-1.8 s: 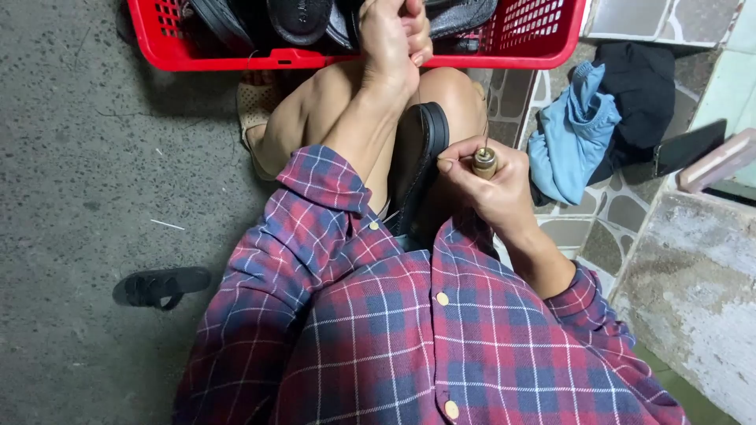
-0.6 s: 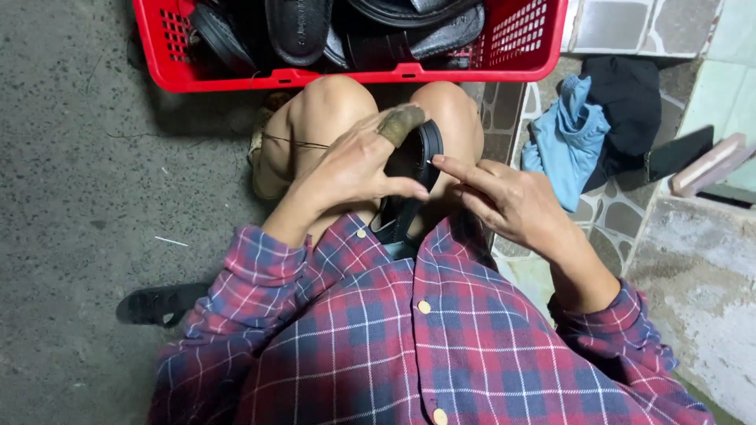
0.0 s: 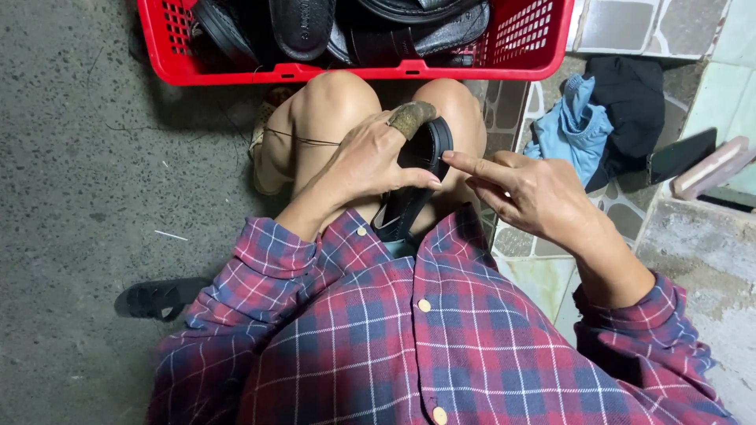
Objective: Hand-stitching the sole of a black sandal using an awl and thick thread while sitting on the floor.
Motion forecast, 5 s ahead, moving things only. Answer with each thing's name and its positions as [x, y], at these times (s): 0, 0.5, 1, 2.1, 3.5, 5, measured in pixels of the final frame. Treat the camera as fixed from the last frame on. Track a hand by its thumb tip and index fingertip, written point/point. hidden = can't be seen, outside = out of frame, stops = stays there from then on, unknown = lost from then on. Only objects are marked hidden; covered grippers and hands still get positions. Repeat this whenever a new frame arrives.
wooden-handled awl: [482, 178] [483, 171] [474, 166] [467, 160] [501, 169] [517, 157]
thick dark thread: [310, 142] [310, 142] [310, 142] [322, 136] [357, 126] [408, 143]
left hand: [443, 188]/[427, 116] [446, 188]/[425, 117] [440, 185]/[424, 118] [418, 158]/[427, 152] [416, 154]/[413, 142] [402, 144]/[405, 150]
right hand: [474, 182]/[445, 156] [477, 174]/[445, 159] [460, 172]/[437, 160] [456, 165]/[442, 156] [472, 180]/[472, 150] [504, 154]/[497, 133]

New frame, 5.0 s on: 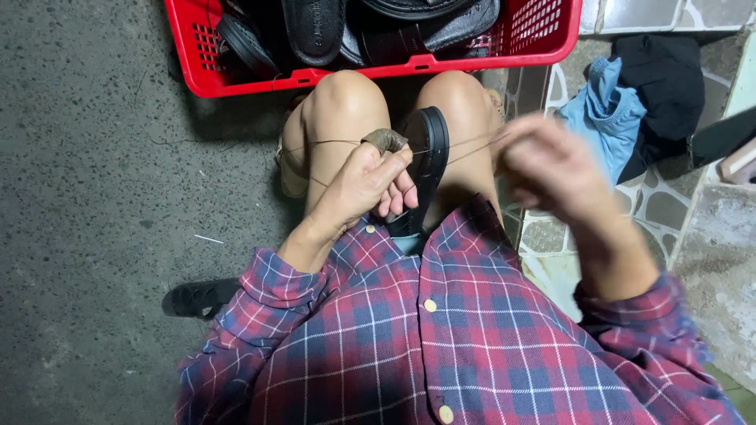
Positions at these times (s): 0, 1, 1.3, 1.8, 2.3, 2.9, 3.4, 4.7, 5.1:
black sandal: [423, 165] [423, 165] [423, 165] [423, 165] [423, 165] [443, 170] [452, 163] [432, 156] [417, 139]
wooden-handled awl: [526, 153] [477, 178] [488, 171] [480, 164] [482, 162] [502, 121] [538, 131] [479, 126] [481, 114]
thick dark thread: [408, 151] [433, 160] [437, 167] [439, 169] [432, 155] [420, 135] hidden [295, 217] [304, 230]
left hand: [404, 151]/[410, 154] [420, 160]/[388, 183] [414, 176]/[408, 190] [398, 20]/[417, 53] [398, 15]/[415, 50] [403, 86]/[411, 98] [348, 116]/[328, 126] [419, 195]/[395, 182] [397, 198]/[397, 197]
right hand: [512, 151]/[503, 130] [459, 192]/[454, 169] [459, 190]/[460, 195] [455, 184]/[444, 177] [452, 181]/[445, 176] [484, 138]/[483, 110] [514, 135]/[517, 113] [456, 135]/[461, 110] [466, 126]/[465, 105]

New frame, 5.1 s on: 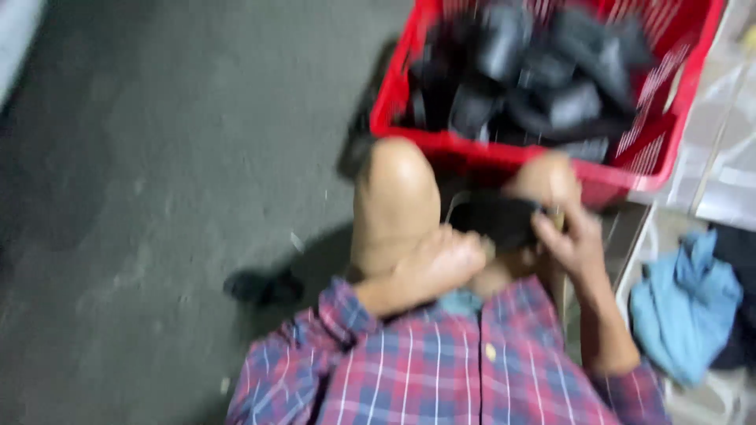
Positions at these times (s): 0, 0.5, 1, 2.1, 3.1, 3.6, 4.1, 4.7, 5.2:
black sandal: [496, 221] [490, 228] [499, 247] [491, 213] [493, 227] stops
wooden-handled awl: [555, 218] [553, 215] [539, 236] [563, 236] [545, 236] [532, 239] [525, 262] [518, 261] [524, 257]
thick dark thread: [391, 251] [391, 267] hidden [411, 227] [410, 206] [406, 208] stops
left hand: [469, 256]/[468, 256] [487, 269]/[477, 273] [441, 251]/[435, 254] [496, 242]/[511, 221] [494, 267]/[498, 200] [488, 261]/[497, 214] [485, 260]/[495, 202] [487, 260]/[495, 206] [492, 257]/[492, 210]
right hand: [541, 223]/[543, 208] [537, 224]/[535, 207] [511, 225]/[527, 213] [524, 233]/[536, 208] [517, 233]/[530, 213] [505, 236]/[518, 213] [518, 263]/[510, 237] [516, 266]/[505, 240] [522, 262]/[505, 236]

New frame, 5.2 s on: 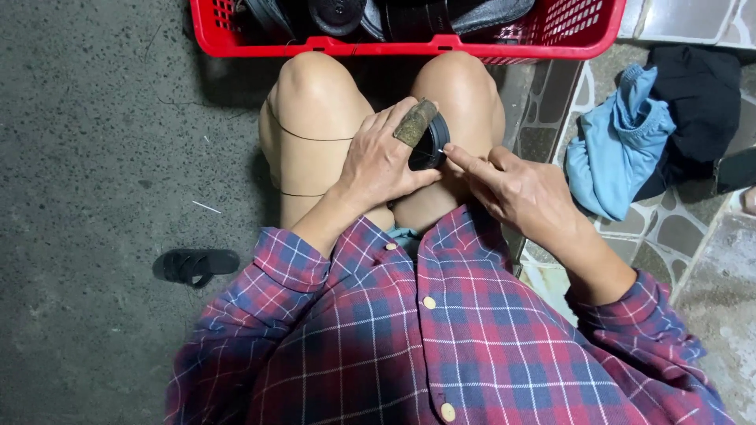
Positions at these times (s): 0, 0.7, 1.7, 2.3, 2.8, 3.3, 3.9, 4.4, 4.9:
wooden-handled awl: [472, 169] [485, 157] [476, 158] [471, 155] [473, 156] [542, 186] [501, 176] [466, 200] [505, 176]
thick dark thread: [317, 139] [317, 139] [317, 125] [323, 143] [323, 154] [446, 163] [360, 144] [358, 146] [422, 153]
left hand: [439, 171]/[428, 113] [447, 184]/[419, 137] [406, 156]/[397, 141] [421, 160]/[425, 149] [415, 167]/[420, 150] [430, 162]/[425, 137] [412, 166]/[422, 164] [432, 188]/[433, 185] [411, 170]/[412, 178]
right hand: [471, 175]/[446, 148] [476, 173]/[450, 157] [467, 165]/[448, 154] [466, 162]/[445, 148] [467, 164]/[444, 149] [549, 194]/[509, 171] [460, 181]/[470, 160] [449, 210]/[451, 179] [512, 167]/[498, 151]

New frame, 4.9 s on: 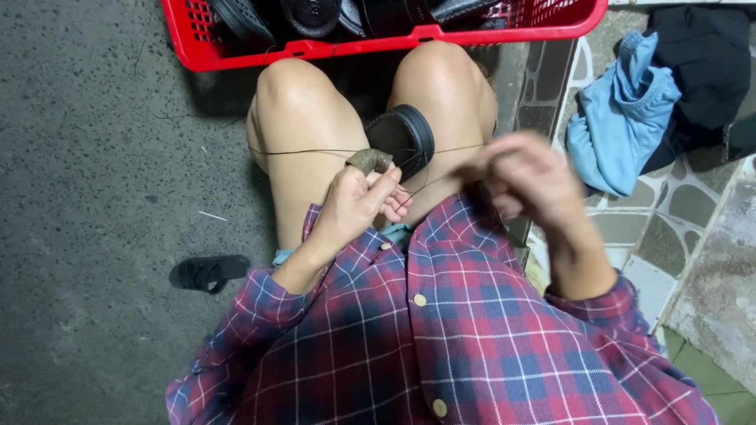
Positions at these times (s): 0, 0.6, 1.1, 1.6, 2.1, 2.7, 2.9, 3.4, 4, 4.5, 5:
black sandal: [402, 139] [402, 139] [402, 139] [402, 139] [455, 157] [484, 166] [447, 155] [426, 175] [417, 154] [420, 165] [415, 165]
wooden-handled awl: [496, 168] [468, 151] [469, 160] [462, 163] [494, 128] [518, 112] [524, 109] [484, 127] [501, 108] [483, 141] [478, 127]
thick dark thread: [408, 150] [320, 142] [433, 176] [433, 174] [415, 180] [399, 185] [379, 139] [363, 225] [321, 236] [321, 236] [299, 172]
left hand: [396, 172]/[399, 179] [404, 160]/[388, 171] [352, 36]/[379, 68] outside/[382, 16] [408, 186]/[426, 152] [213, 189]/[242, 194] [223, 168]/[215, 172] [318, 166]/[308, 165] [426, 187]/[421, 176] [419, 190]/[420, 172] [383, 188]/[367, 198]
right hand: [502, 158]/[487, 141] [454, 156]/[450, 118] [442, 185]/[439, 181] [434, 184]/[433, 184] [470, 147]/[469, 149] [521, 124]/[521, 124] [495, 122]/[495, 109] [464, 149]/[461, 122] [473, 124]/[472, 96] [450, 149]/[454, 132] [439, 139]/[444, 125]

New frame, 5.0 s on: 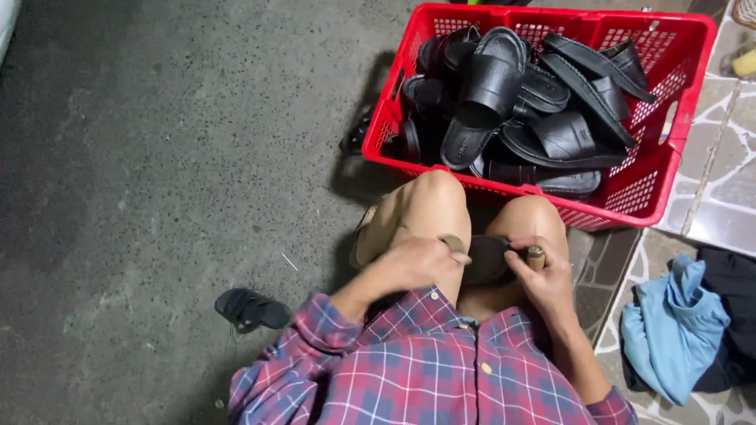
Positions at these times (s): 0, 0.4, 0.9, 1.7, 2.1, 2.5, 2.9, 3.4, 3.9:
black sandal: [487, 260] [502, 262] [480, 252] [470, 260] stops
wooden-handled awl: [535, 256] [564, 254] [530, 251] [505, 290] [506, 288] [507, 287] [515, 285] [516, 282] [512, 277]
thick dark thread: [408, 230] [439, 256] [390, 248] stops
left hand: [459, 265]/[439, 272] [381, 254]/[363, 255] [477, 278]/[483, 235] [472, 290]/[478, 236] [473, 285]/[476, 238] [469, 284]/[481, 235] [470, 282]/[479, 234] [475, 285]/[481, 234] [477, 286]/[476, 235]
right hand: [502, 254]/[509, 246] [523, 256]/[530, 242] [531, 249]/[526, 226] [503, 297]/[494, 269] [502, 293]/[490, 267] [503, 289]/[488, 265] [505, 290]/[488, 265] [512, 292]/[486, 262] [505, 288]/[481, 269]

